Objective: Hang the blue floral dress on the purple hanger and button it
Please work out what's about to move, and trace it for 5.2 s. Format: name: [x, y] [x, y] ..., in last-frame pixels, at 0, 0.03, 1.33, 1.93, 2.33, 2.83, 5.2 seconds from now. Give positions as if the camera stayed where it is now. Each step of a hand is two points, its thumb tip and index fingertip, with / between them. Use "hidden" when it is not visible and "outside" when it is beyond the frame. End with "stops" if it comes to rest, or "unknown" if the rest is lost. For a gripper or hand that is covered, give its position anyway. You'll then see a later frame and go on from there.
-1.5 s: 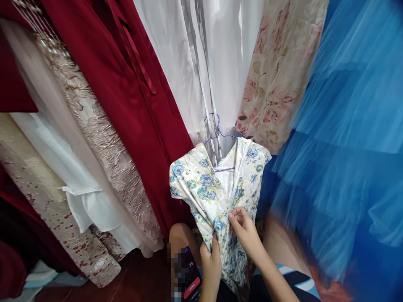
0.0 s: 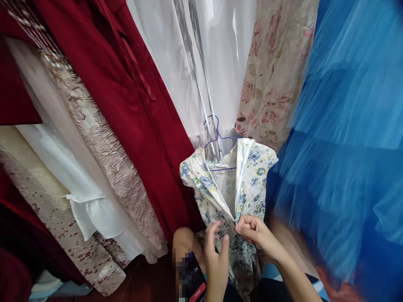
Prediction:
blue floral dress: [230, 210] [230, 210] [224, 197] [227, 199] [229, 190] [235, 195] hidden
left hand: [224, 235]/[216, 223] [229, 234]/[224, 224] [239, 243]/[244, 241] [213, 165]/[215, 159] [219, 150]/[220, 157] [180, 146]/[184, 154] [225, 197]/[232, 198]
right hand: [236, 227]/[242, 234] [236, 228]/[241, 234] [222, 154]/[224, 160] [222, 158]/[224, 161] [224, 161]/[228, 165] [228, 183]/[231, 186] unknown

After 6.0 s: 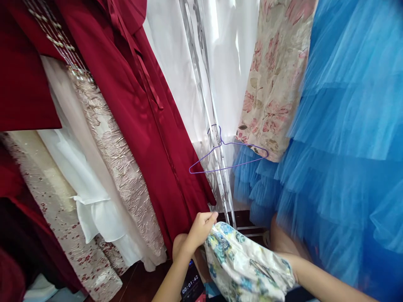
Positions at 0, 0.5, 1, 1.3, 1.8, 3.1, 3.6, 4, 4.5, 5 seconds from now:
blue floral dress: [247, 264] [246, 262] [260, 243] [249, 225] [221, 201] [231, 214] [241, 212] [239, 205] [196, 208] [205, 216]
left hand: [217, 213]/[213, 228] [217, 217]/[208, 230] [219, 236]/[211, 243] [194, 202]/[200, 201] [183, 173]/[188, 175] [198, 165]/[202, 163] [193, 162]/[192, 161] [196, 161]/[196, 164] stops
right hand: [244, 255]/[238, 270] [268, 264]/[264, 274] [276, 194]/[275, 209] [261, 185]/[262, 194] [241, 169]/[238, 163] [267, 171]/[273, 150] [273, 159]/[269, 159] [278, 143]/[278, 137] [241, 198]/[244, 200] [217, 220]/[219, 217]

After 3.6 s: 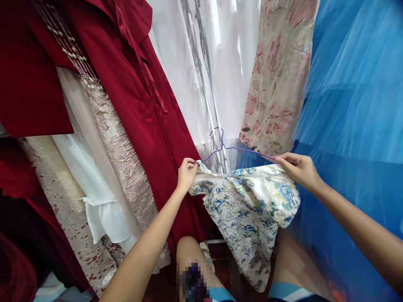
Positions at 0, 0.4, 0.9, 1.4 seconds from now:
blue floral dress: [246, 214] [243, 207] [201, 209] [209, 217]
right hand: [277, 160]/[273, 160] [282, 144]/[282, 137] [246, 199]/[248, 202] [221, 222]/[223, 219]

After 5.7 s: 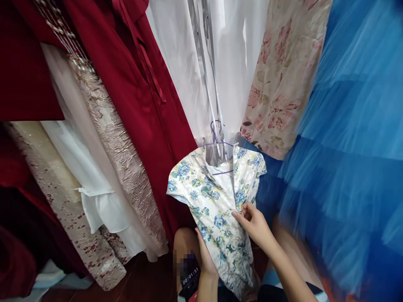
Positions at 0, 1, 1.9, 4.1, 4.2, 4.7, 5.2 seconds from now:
blue floral dress: [220, 211] [223, 213] [227, 203] [235, 206] [237, 210] [237, 245] [251, 246]
left hand: [206, 222]/[217, 215] [219, 229]/[215, 220] [234, 219]/[233, 224] unknown
right hand: [234, 213]/[241, 216] [240, 215]/[242, 220] [224, 188]/[228, 193] [222, 205]/[224, 205] [228, 209]/[230, 210] [240, 187]/[238, 208] [254, 225]/[236, 213]

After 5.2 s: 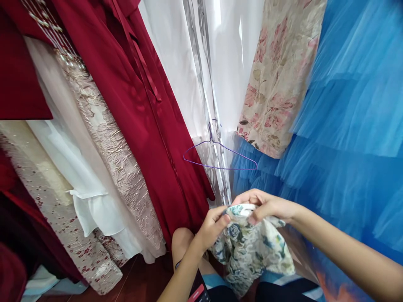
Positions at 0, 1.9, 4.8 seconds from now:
blue floral dress: [249, 245] [223, 189] [233, 202]
purple wire hanger: [215, 151] [212, 144] [229, 135]
left hand: [233, 216]/[237, 217] [181, 154]/[183, 156] unknown
right hand: [252, 224]/[234, 212] [231, 154]/[232, 150] [278, 143]/[269, 149]

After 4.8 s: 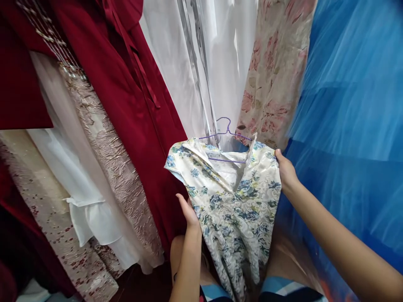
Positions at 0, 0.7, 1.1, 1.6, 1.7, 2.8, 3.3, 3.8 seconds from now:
blue floral dress: [232, 208] [227, 213] [223, 215] [224, 213] [227, 216] [226, 198] [233, 210] [235, 188]
purple wire hanger: [227, 141] [219, 155] [220, 152] stops
right hand: [275, 149]/[267, 154] [276, 182]/[277, 176] [229, 221]/[231, 225] [234, 218]/[240, 230] [235, 220]/[243, 233] [228, 166]/[231, 175] [227, 156]/[230, 165] [229, 171]/[234, 178]

